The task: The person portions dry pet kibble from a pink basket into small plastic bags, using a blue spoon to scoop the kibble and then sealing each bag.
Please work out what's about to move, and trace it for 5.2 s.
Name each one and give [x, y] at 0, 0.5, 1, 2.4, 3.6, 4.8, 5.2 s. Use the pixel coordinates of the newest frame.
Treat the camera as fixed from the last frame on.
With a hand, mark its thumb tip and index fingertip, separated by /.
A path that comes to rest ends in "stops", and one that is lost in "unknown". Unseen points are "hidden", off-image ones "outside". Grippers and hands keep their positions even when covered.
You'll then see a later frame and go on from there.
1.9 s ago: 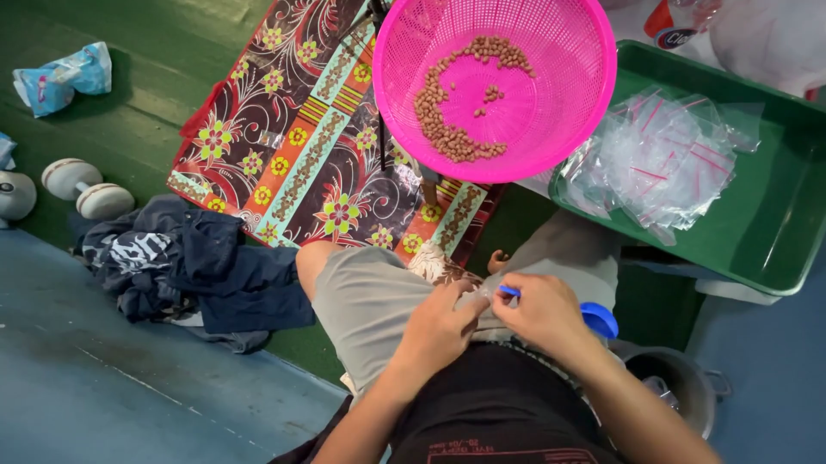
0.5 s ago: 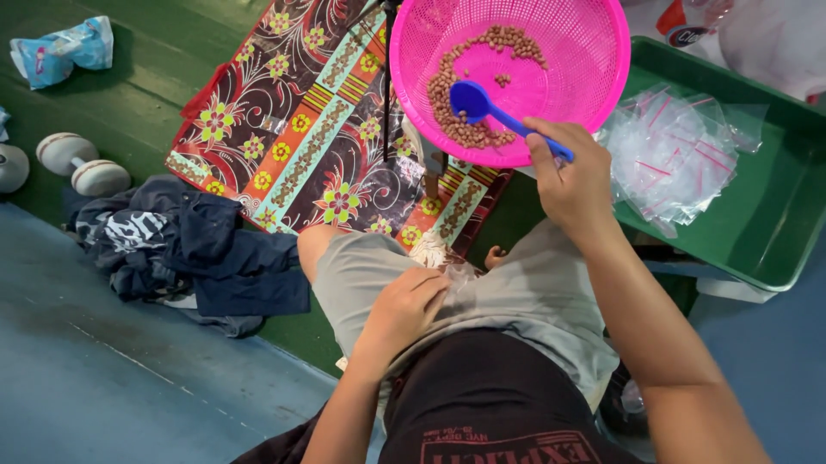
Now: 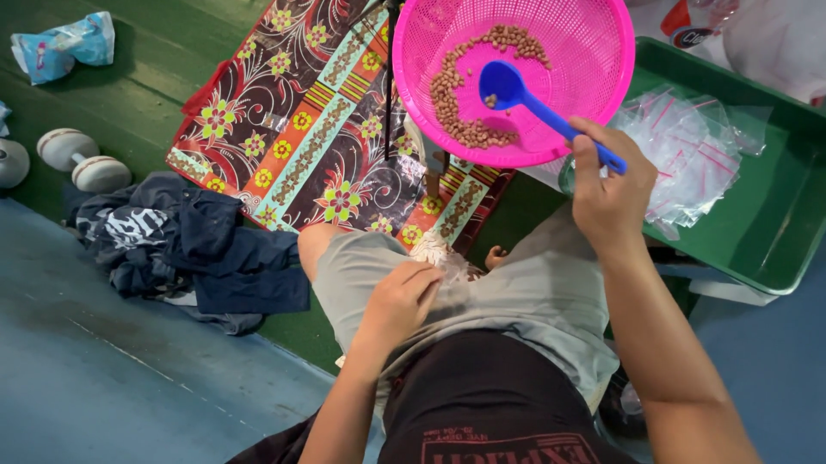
blue plastic spoon: [547, 116] [566, 125] [571, 127] [570, 134] [570, 136] [574, 138] [571, 144]
right hand: [577, 132]/[570, 119] [611, 151]/[603, 134] [614, 153]/[607, 137] [612, 160]/[606, 143] [613, 161]/[608, 144] [614, 165]/[610, 147] [620, 173]/[613, 156]

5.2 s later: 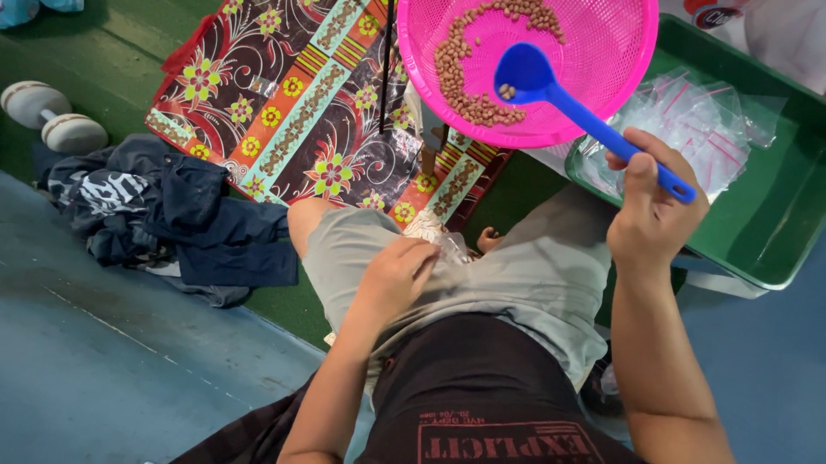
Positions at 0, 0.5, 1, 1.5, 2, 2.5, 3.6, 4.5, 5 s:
blue plastic spoon: [590, 121] [487, 210] [475, 224] [528, 269] [506, 272] [521, 273] [540, 271] [541, 272] [580, 267]
small clear zip bag: [450, 250] [413, 196] [409, 197] [454, 265] [454, 267] [455, 271] [461, 268] [464, 268] [535, 220]
left hand: [434, 261]/[436, 253] [407, 205]/[392, 201] [407, 200]/[399, 201] [449, 263]/[448, 255] [458, 273]/[460, 248] [460, 271]/[459, 269] [459, 277]/[460, 255] [457, 275]/[458, 264] [454, 274]/[454, 261]
right hand: [641, 154]/[633, 136] [529, 256]/[523, 228] [511, 297]/[509, 269] [466, 268]/[465, 239] [461, 268]/[460, 264] [462, 269]/[461, 265] [472, 266]/[474, 264] [476, 265]/[477, 263] [552, 218]/[557, 214]

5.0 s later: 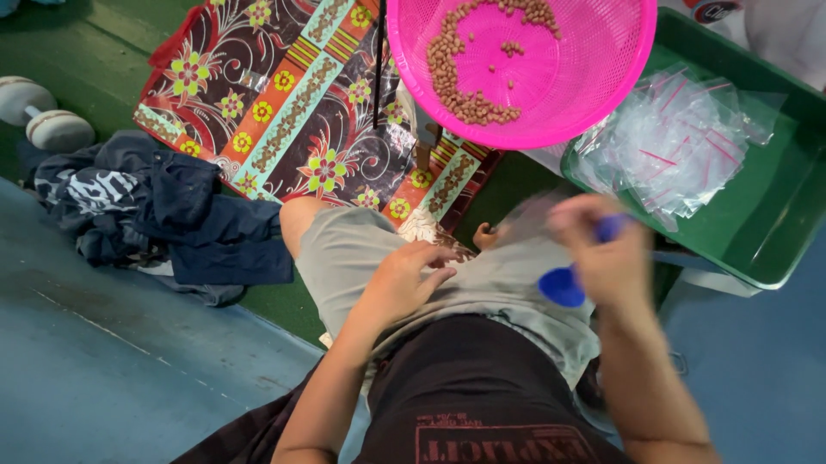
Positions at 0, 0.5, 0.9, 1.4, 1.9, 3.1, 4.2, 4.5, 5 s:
blue plastic spoon: [581, 264] outside [735, 205] [739, 208] [664, 259] [563, 273] [523, 257] [558, 273] [561, 275]
small clear zip bag: hidden hidden hidden [639, 164] [555, 229] [480, 262] [471, 262] [475, 263] [481, 258]
left hand: [454, 271]/[454, 258] [458, 265]/[456, 254] [455, 268]/[460, 257] [464, 271]/[470, 261] [479, 274]/[477, 234] [482, 266]/[487, 266] [479, 270]/[476, 268] [468, 258]/[464, 255] [471, 273]/[491, 256]
right hand: [553, 215]/[558, 211] outside [619, 167]/[644, 146] [645, 152]/[664, 162] [571, 242]/[568, 236] [486, 275]/[484, 269] [478, 264]/[482, 268] [489, 263]/[496, 266] [498, 262]/[507, 266]

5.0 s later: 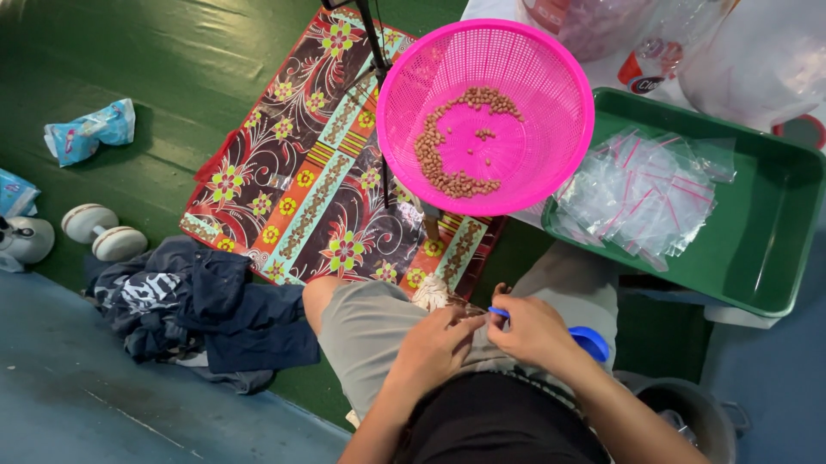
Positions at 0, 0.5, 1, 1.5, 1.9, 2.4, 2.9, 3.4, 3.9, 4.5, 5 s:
blue plastic spoon: [558, 331] [567, 328] [578, 192] [515, 184] [534, 176] [524, 190] [530, 187] [495, 250] [469, 279] [521, 331] [508, 328]
small clear zip bag: [478, 322] [474, 323] [461, 310] [464, 309] [461, 306] [426, 292] [430, 300] [413, 268] [411, 261] [455, 329] [460, 328]
left hand: [470, 338]/[485, 319] [476, 341]/[463, 339] [453, 321]/[453, 315] [453, 323]/[454, 318] [454, 316]/[451, 310] [423, 299]/[421, 284] [428, 306]/[424, 288] [417, 277]/[403, 274] [418, 266]/[410, 263] [457, 339]/[457, 326] [460, 331]/[460, 321]
right hand: [495, 324]/[504, 328] [486, 318]/[500, 319] [640, 208]/[611, 192] [546, 195]/[534, 182] [580, 194]/[564, 182] [571, 224]/[567, 201] [582, 217]/[576, 198] [555, 290]/[545, 260] [513, 352]/[506, 318] [464, 329]/[460, 324] [467, 332]/[465, 330]

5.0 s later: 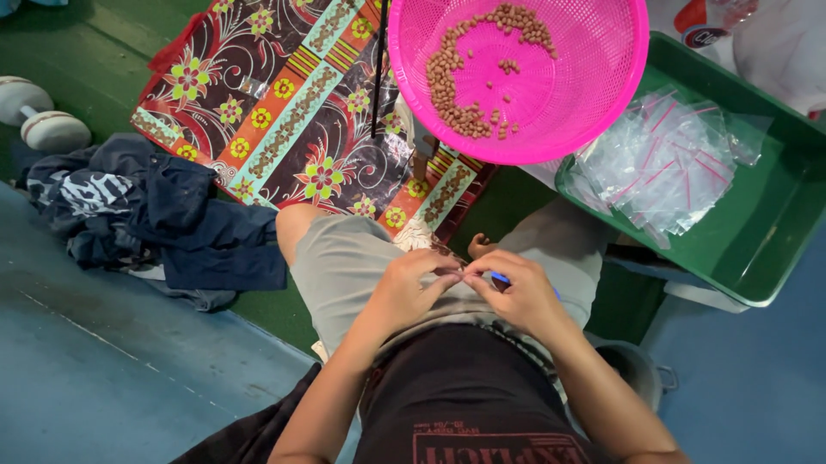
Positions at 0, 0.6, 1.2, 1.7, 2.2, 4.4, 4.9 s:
blue plastic spoon: [511, 281] [510, 271] [522, 284] [678, 239] outside hidden [593, 332]
small clear zip bag: [460, 275] [458, 271] [455, 277] [659, 183] outside hidden hidden
left hand: [459, 277]/[461, 267] [458, 273]/[457, 270] [456, 277]/[456, 274] [450, 262]/[449, 251] [443, 269]/[439, 269] [477, 273]/[481, 266] [454, 286]/[469, 267]
right hand: [466, 279]/[466, 277] [466, 274]/[470, 266] [460, 278]/[460, 278] [695, 211]/[684, 231] outside unknown

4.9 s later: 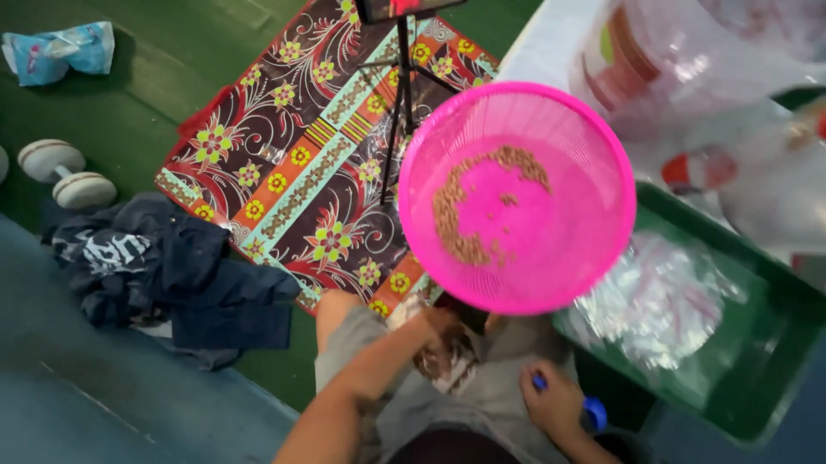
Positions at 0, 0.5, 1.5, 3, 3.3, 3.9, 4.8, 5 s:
blue plastic spoon: [570, 401] [593, 330] [581, 315] [542, 318] [570, 351] [582, 342] [558, 294] [559, 295]
left hand: [445, 359]/[459, 339] [437, 346]/[430, 334] [443, 322]/[432, 314] [381, 307]/[381, 302] [384, 305]/[385, 302] [385, 309]/[384, 302] [376, 314]/[375, 314] [377, 315]/[376, 314]
right hand: [525, 371]/[531, 377] [547, 293]/[556, 292] [537, 279]/[545, 279] [524, 325]/[541, 286] [540, 289]/[527, 308] [554, 306]/[555, 308] [543, 286]/[544, 285] [545, 287]/[544, 285]

